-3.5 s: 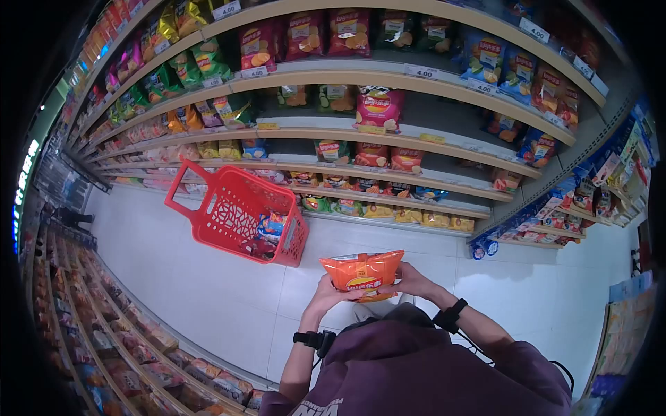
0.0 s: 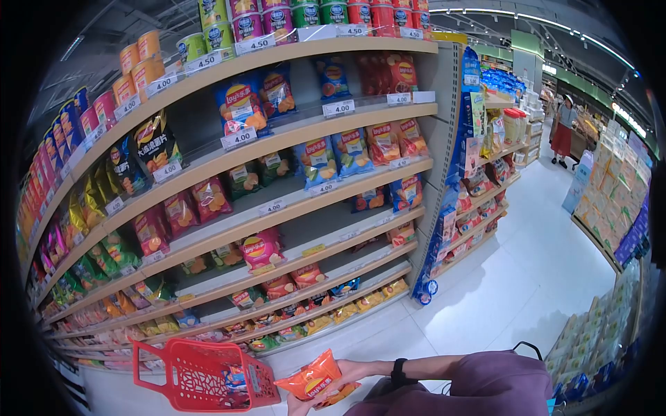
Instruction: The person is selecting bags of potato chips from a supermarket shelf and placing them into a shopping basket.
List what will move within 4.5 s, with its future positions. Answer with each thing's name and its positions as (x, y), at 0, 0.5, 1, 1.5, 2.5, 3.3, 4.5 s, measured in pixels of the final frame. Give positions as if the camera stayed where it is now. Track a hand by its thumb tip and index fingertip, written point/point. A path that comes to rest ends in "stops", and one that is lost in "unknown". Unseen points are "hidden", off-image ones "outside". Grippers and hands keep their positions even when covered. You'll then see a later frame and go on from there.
orange Lay's chip bag: (314, 380) (316, 379) (319, 379) (318, 367) (329, 368) (352, 332) (361, 316)
right hand: (331, 392)/(319, 378) (332, 391)/(319, 378) (333, 386)/(321, 370) (318, 355)/(317, 343) (323, 342)/(318, 323) (349, 309)/(349, 308) (374, 278)/(375, 279)

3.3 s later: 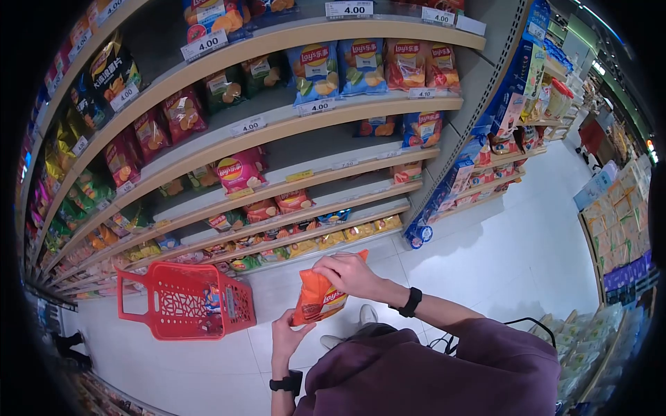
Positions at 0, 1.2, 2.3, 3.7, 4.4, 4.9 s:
orange Lay's chip bag: (323, 292) (336, 274) (378, 256) (371, 264) (353, 281) (347, 292)
left hand: (314, 324)/(302, 314) (292, 302)/(289, 307) (353, 292)/(348, 290) (339, 292)/(337, 282) (333, 304)/(312, 291) (364, 304)/(352, 293)
right hand: (321, 272)/(321, 269) (359, 236)/(360, 237) (408, 216)/(404, 219) (404, 235)/(401, 237) (376, 265)/(377, 263) (364, 270)/(366, 253)

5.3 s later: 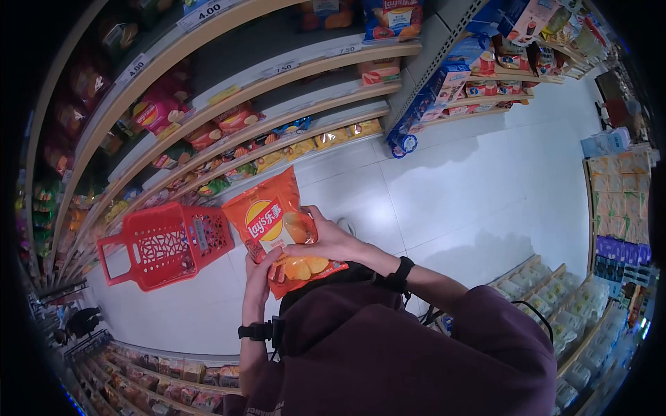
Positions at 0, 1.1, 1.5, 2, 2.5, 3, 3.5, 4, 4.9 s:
orange Lay's chip bag: (279, 231) (189, 258) (206, 231) (267, 160) (285, 110) (278, 100) stops
left hand: (276, 250)/(266, 241) (184, 269)/(188, 262) (184, 257)/(187, 250) (218, 206)/(223, 200) (255, 181)/(260, 178) (258, 117)/(253, 112) (265, 108)/(255, 101) (257, 96)/(256, 95) (255, 96)/(256, 97)
right hand: (290, 251)/(302, 209) (188, 273)/(196, 242) (205, 244)/(217, 220) (264, 176)/(280, 157) (283, 111)/(291, 105) (280, 90)/(283, 88) (288, 103)/(289, 100) (283, 92)/(286, 90) (277, 101)/(282, 91)

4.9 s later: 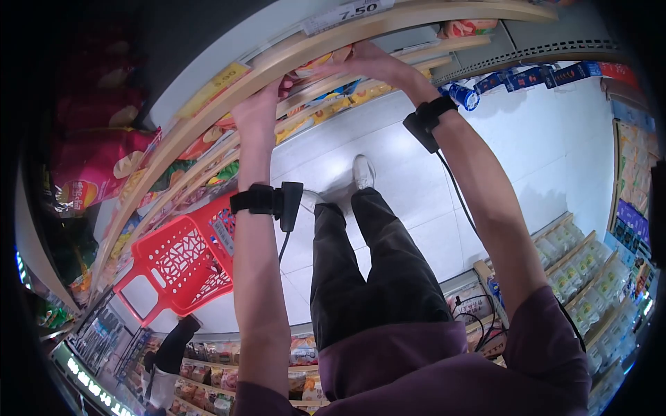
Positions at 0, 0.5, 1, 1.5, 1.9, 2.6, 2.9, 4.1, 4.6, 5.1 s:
left hand: (275, 67)/(277, 67) (279, 70)/(282, 71) (267, 71)/(278, 71) (257, 71)/(259, 70) (310, 76)/(294, 79) (294, 64)/(291, 73) (303, 72)/(293, 75) (289, 79)/(279, 75) (283, 84)/(275, 79) (274, 80)/(269, 77)
right hand: (321, 70)/(323, 48) (324, 71)/(321, 51) (328, 58)/(332, 38) (335, 46)/(339, 36) (333, 82)/(330, 53) (330, 64)/(336, 44) (337, 78)/(331, 54) (335, 74)/(332, 48) (329, 71)/(331, 46) (333, 58)/(333, 39)

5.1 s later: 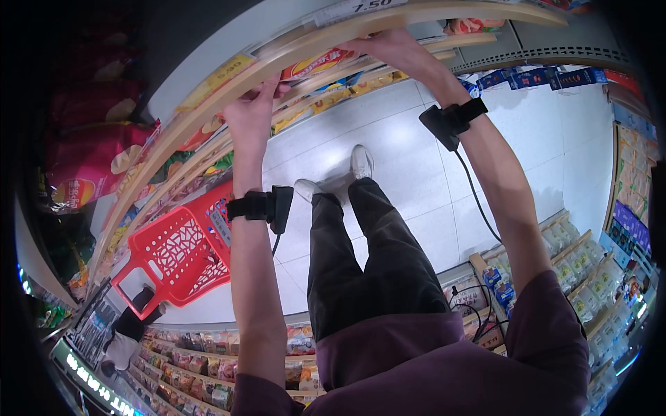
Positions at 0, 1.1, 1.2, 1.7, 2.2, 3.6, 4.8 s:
left hand: (278, 72)/(272, 68) (270, 228)/(264, 220) (263, 240)/(259, 234) (231, 267)/(232, 264) (229, 295)/(232, 295) (191, 300)/(192, 296) (197, 254)/(200, 254)
right hand: (339, 50)/(339, 31) (366, 204)/(362, 181) (365, 214)/(362, 193) (383, 222)/(387, 210) (319, 273)/(320, 262) (236, 304)/(239, 296) (219, 227)/(221, 221)

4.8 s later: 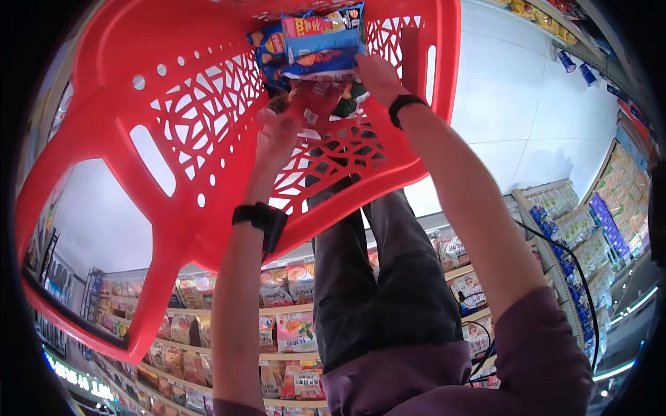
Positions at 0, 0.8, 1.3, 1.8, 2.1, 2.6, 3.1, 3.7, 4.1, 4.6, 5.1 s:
dark red Lay's chip bag: (313, 104) (312, 105) (305, 92) (312, 80) (309, 102) (305, 110) (312, 102) (312, 105) (315, 106) (318, 102) (293, 78)
blue and white snack bag: (322, 66) (278, 34) stops
left hand: (296, 118)/(296, 120) (293, 129)/(283, 130) (298, 111)/(292, 112) (313, 108)/(293, 84) (294, 107)/(289, 104) (282, 124)/(283, 120) (288, 121)/(283, 115) (288, 124)/(287, 120) (294, 118)/(293, 118) (294, 113)/(290, 109) (305, 102)/(260, 67)
right hand: (354, 70)/(360, 60) (319, 46)/(328, 46) (325, 99)/(320, 102) (312, 78)/(311, 81) (346, 69)/(355, 73) (346, 80)/(350, 79) (361, 72)/(359, 73) (361, 75)/(361, 77) (364, 74)/(366, 76) (370, 68)/(367, 71) (327, 84)/(328, 82)

